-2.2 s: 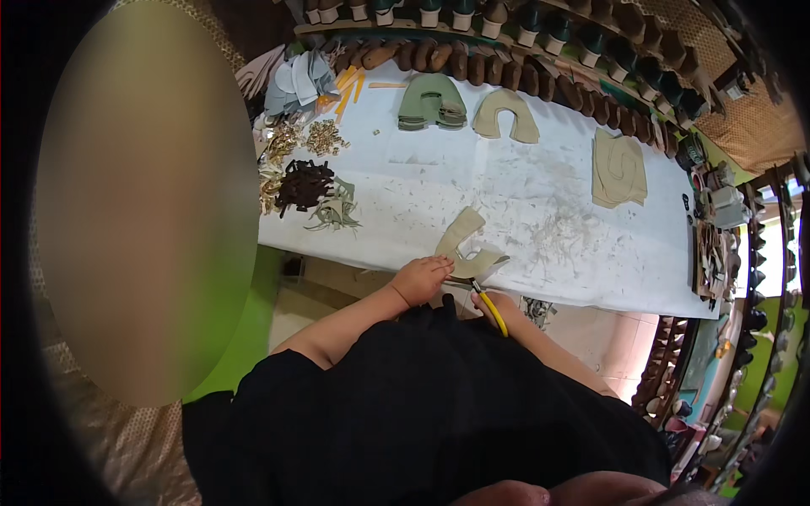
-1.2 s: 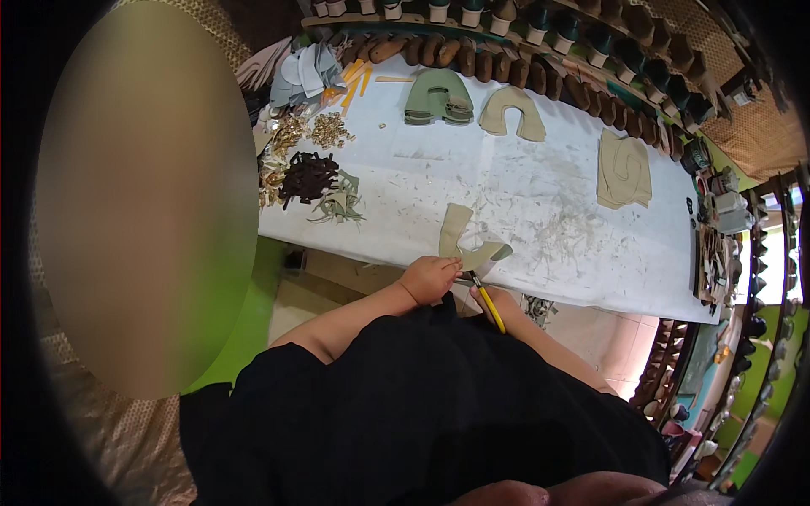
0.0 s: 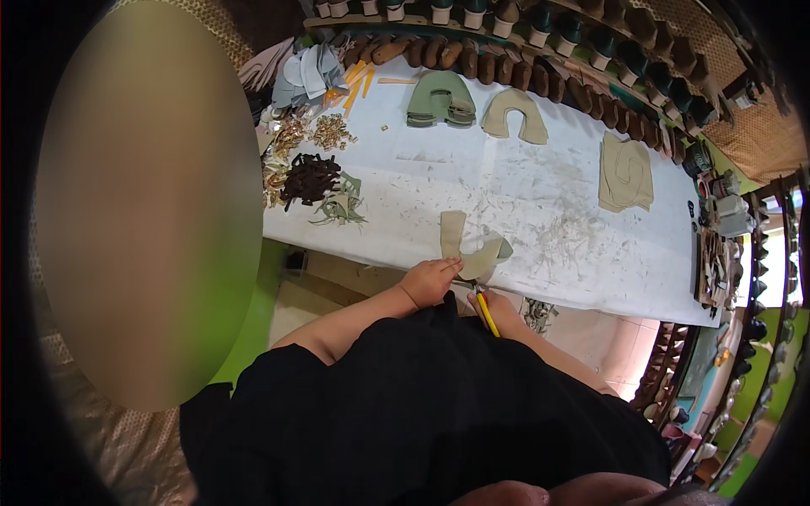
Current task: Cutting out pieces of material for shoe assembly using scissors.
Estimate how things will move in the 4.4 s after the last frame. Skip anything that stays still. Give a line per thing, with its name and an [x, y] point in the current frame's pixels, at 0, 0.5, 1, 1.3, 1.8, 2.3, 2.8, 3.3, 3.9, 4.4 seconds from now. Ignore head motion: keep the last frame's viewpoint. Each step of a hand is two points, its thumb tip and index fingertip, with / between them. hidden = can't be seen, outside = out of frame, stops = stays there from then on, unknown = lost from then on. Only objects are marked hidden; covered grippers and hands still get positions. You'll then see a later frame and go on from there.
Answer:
scissors with yellow and red handles: [478, 292] [481, 292] [479, 290] [482, 290] [466, 270] [472, 285] stops
U-shaped beige and green shoe upper piece: [467, 259] [466, 260] [465, 262] [465, 264] [451, 244] [453, 260] stops
left hand: [450, 279]/[460, 267] [447, 282]/[462, 267] [449, 282]/[461, 267] [445, 273]/[454, 258] [428, 255]/[436, 245] [427, 272]/[438, 261] [425, 272]/[436, 261] [431, 270]/[437, 261] [429, 270]/[438, 255] [424, 276]/[437, 258]
right hand: [469, 295]/[483, 303] [469, 294]/[481, 303] [470, 293]/[480, 308] [471, 296]/[484, 310] [454, 279]/[477, 295] [460, 288]/[481, 293] [458, 288]/[477, 293] [454, 290]/[469, 293] [460, 289]/[471, 300] [455, 296]/[470, 300]

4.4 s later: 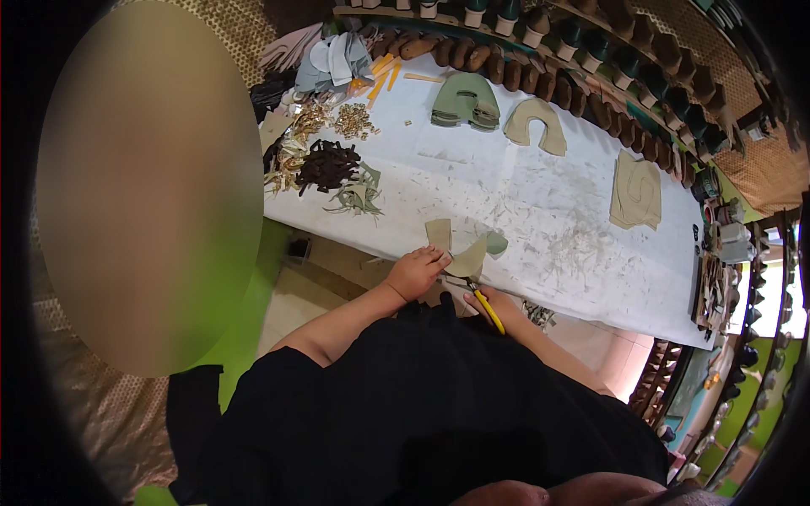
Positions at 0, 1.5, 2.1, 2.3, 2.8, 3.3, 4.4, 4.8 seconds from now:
U-shaped beige and green shoe upper piece: [462, 261] [467, 266] [469, 269] stops
left hand: [434, 274]/[449, 257] [445, 277]/[457, 261] [444, 281]/[459, 262] [445, 281]/[459, 263] [445, 282]/[459, 267] [446, 284]/[460, 271] [449, 283]/[442, 242] [448, 282]/[444, 242]
right hand: [465, 296]/[477, 302] [464, 293]/[475, 302] [464, 290]/[476, 298] [464, 289]/[473, 295] [461, 291]/[468, 285] [461, 291]/[465, 288] [458, 292]/[463, 285] [457, 287]/[460, 283]

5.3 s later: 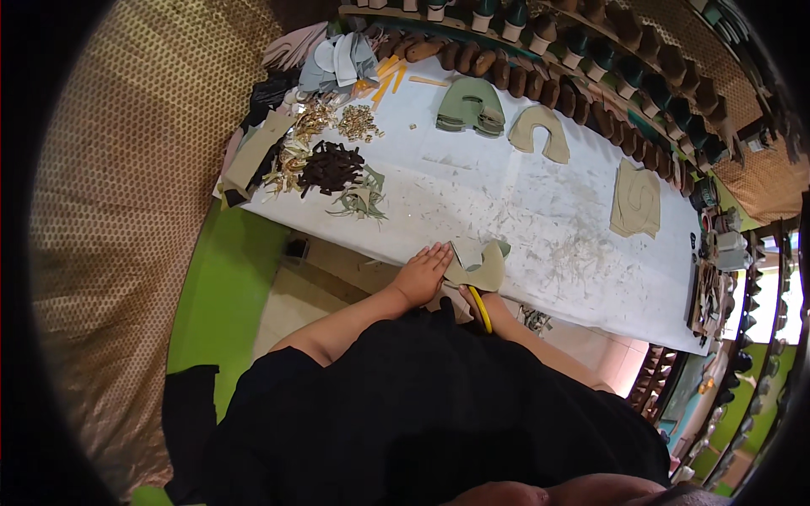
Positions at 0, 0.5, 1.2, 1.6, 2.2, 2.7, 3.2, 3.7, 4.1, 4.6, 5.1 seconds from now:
scissors with yellow and red handles: [471, 288] [471, 285] [468, 284] [470, 283] [519, 230] [494, 276] [486, 281] [500, 278] [524, 283] [588, 269] [595, 269]
U-shaped beige and green shoe upper piece: [475, 276] [474, 271] [472, 268] [472, 266] [506, 212] [488, 256] [482, 262] [488, 259] [480, 256] [509, 144] [471, 220]
left hand: [440, 274]/[450, 251] [436, 276]/[450, 251] [435, 279]/[448, 255] [432, 276]/[448, 254] [466, 209]/[489, 190] [449, 257]/[472, 243] [450, 271]/[469, 246] [452, 273]/[471, 245] [446, 243]/[458, 226] [501, 132]/[508, 120] [450, 249]/[450, 223]
right hand: [460, 288]/[464, 295] [459, 285]/[466, 293] [455, 285]/[466, 296] [459, 282]/[473, 292] [506, 230]/[515, 234] [482, 273]/[493, 292] [474, 278]/[483, 294] [488, 274]/[495, 293] [519, 295]/[540, 287] [590, 279]/[602, 270] [599, 285]/[605, 265]

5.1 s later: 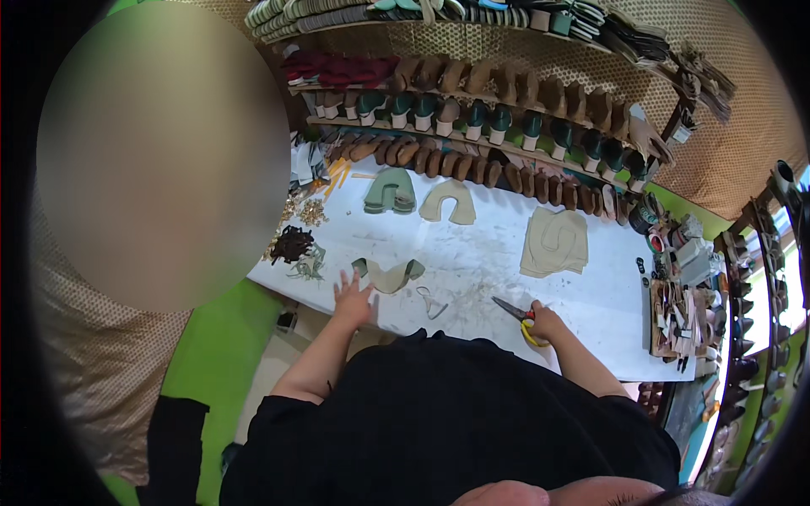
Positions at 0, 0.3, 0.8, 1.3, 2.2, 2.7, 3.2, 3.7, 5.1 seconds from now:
scissors with yellow and red handles: [521, 316] [511, 311] stops
thin fabric offcut strip: [432, 304] [432, 304] [432, 304] [432, 304] [432, 304] [411, 302] [319, 266] hidden hidden
left hand: [371, 304]/[372, 284] [421, 313]/[426, 302] [428, 304]/[431, 296] [413, 309]/[414, 303] [420, 309]/[423, 305] [408, 291]/[410, 282] [320, 259]/[318, 258] [345, 271]/[338, 265] [381, 260]/[385, 250]
right hand: [528, 331]/[534, 311] [525, 329]/[526, 305] [507, 328]/[515, 307] [491, 316]/[500, 304] [501, 324]/[508, 313] [506, 324]/[514, 311] [492, 325]/[502, 314] [492, 325]/[502, 316] [416, 286]/[422, 263]

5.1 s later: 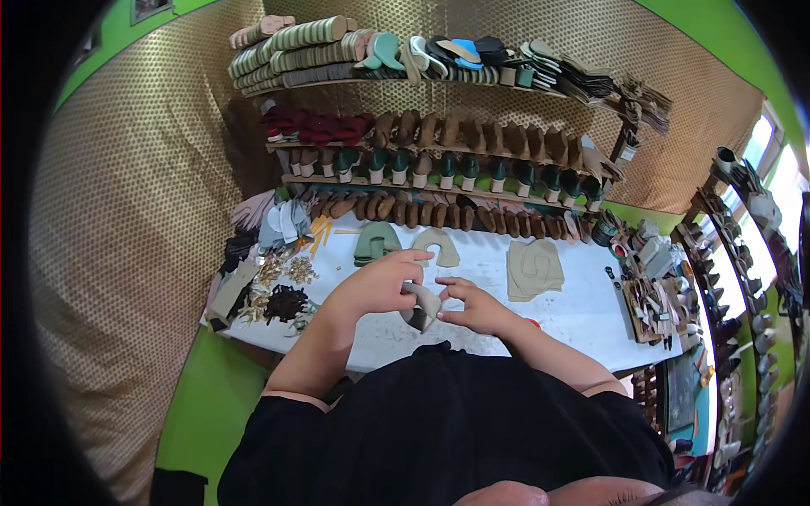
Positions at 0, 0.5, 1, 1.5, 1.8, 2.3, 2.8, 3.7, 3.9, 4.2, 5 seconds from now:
U-shaped beige and green shoe upper piece: [424, 305] [413, 289] [433, 278] [432, 266] [433, 271] [422, 298] [443, 294] [456, 284] [453, 277] [447, 277] [440, 275]
left hand: [410, 298]/[412, 289] [389, 286]/[383, 283] [399, 290]/[393, 280] [401, 267]/[399, 262] [402, 269]/[400, 266] [416, 298]/[415, 294] [422, 317]/[419, 308] [418, 308]/[417, 303] [409, 301]/[408, 295] [403, 299]/[404, 294] [385, 293]/[389, 293]
right hand: [440, 319]/[440, 298] [460, 293]/[463, 290] [484, 284]/[486, 282] [491, 288]/[494, 286] [492, 291]/[495, 289] [462, 305]/[469, 264] [466, 292]/[466, 293] [473, 284]/[472, 284] [477, 276]/[475, 272] [475, 275]/[471, 272] [468, 271]/[468, 267]

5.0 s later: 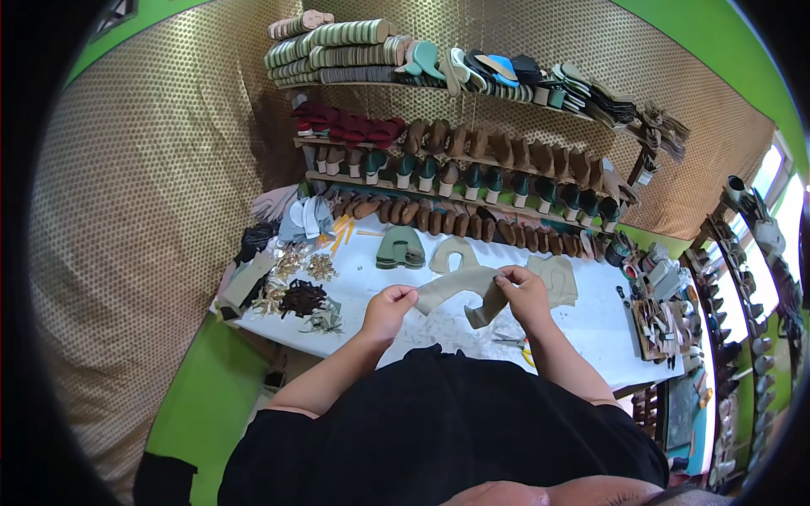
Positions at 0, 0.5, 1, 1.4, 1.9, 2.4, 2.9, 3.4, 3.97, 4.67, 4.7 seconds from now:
scissors with yellow and red handles: [521, 343] [521, 343] [521, 343] [521, 343] [521, 343] [521, 343] [521, 343] [522, 347] [506, 340] [458, 331] [458, 332]
U-shaped beige and green shoe upper piece: [472, 280] [470, 277] [455, 312] [457, 283] [398, 315] stops
left hand: [416, 294]/[419, 294] [411, 293]/[412, 294] [440, 311]/[439, 306] [433, 286]/[431, 289] [394, 321]/[383, 304] [428, 344]/[421, 317] [423, 365]/[420, 339] [395, 333]/[383, 312] [433, 330]/[431, 319] [429, 335]/[430, 328] [430, 335]/[430, 328]
right hand: [499, 278]/[498, 275] [493, 279]/[491, 276] [454, 317]/[463, 301] [496, 309]/[498, 306] [522, 342]/[524, 337] [523, 349]/[532, 339] [528, 358]/[538, 338] [528, 364]/[533, 345] [509, 354]/[514, 343] [457, 341]/[463, 353] [456, 342]/[462, 354]

